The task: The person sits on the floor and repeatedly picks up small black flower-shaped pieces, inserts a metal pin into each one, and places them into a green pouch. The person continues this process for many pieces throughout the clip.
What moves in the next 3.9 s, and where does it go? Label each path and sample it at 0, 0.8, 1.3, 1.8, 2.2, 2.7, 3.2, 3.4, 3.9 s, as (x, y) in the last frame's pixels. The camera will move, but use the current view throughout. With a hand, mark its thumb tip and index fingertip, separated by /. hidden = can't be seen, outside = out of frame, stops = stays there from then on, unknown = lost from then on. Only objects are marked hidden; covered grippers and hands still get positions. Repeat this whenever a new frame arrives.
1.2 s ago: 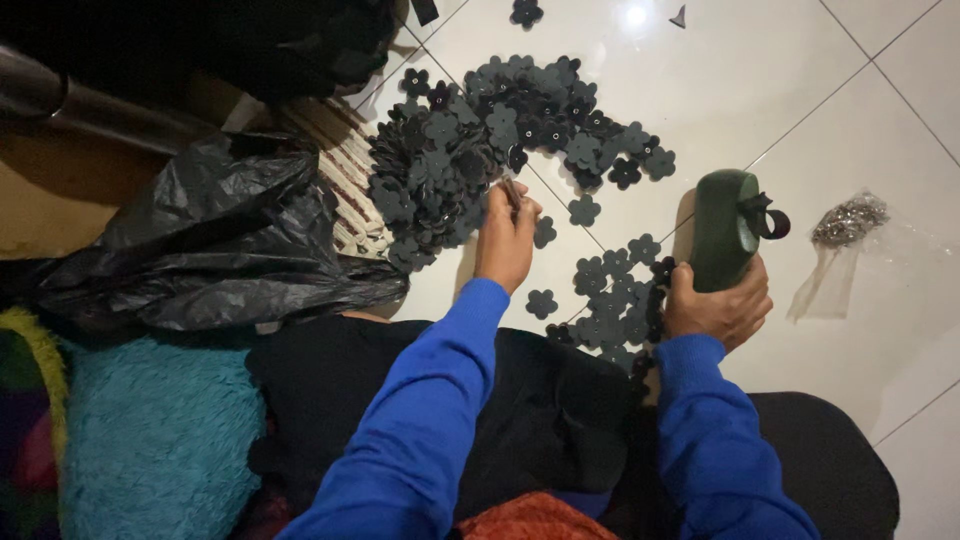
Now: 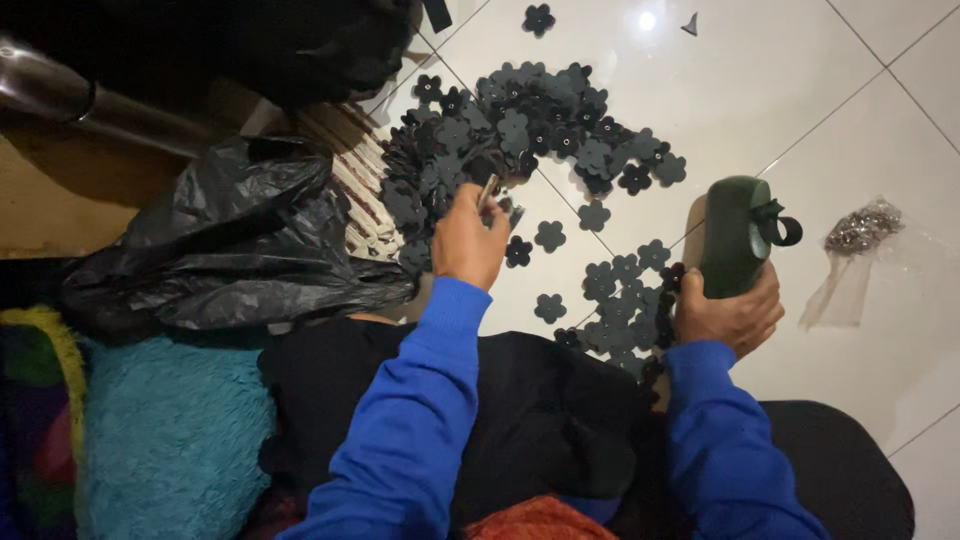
dark green shoe-shaped block with black loop: (735, 235) (731, 236) (731, 237) (731, 238) (730, 237) (731, 237) (730, 237) (722, 234) (634, 270)
metal punch rod: (487, 192) (535, 222) (540, 213) (545, 210) (540, 208) (542, 207) (569, 239) (573, 247) (572, 248)
black flower-shaped piece: (507, 212) (571, 247) (571, 247) (571, 247) (571, 247) (571, 247) hidden hidden hidden
left hand: (498, 211)/(485, 209) (553, 236)/(544, 224) (557, 226)/(552, 212) (570, 220)/(562, 202) (562, 219)/(555, 202) (565, 219)/(559, 202) (579, 243)/(581, 227) (583, 246)/(583, 236) (585, 242)/(592, 230)
right hand: (695, 274)/(763, 260) (692, 277)/(763, 262) (692, 278)/(762, 262) (692, 278)/(762, 260) (691, 281)/(765, 264) (693, 280)/(763, 263) (690, 275)/(764, 260) (685, 273)/(760, 257) (617, 328)/(682, 266)

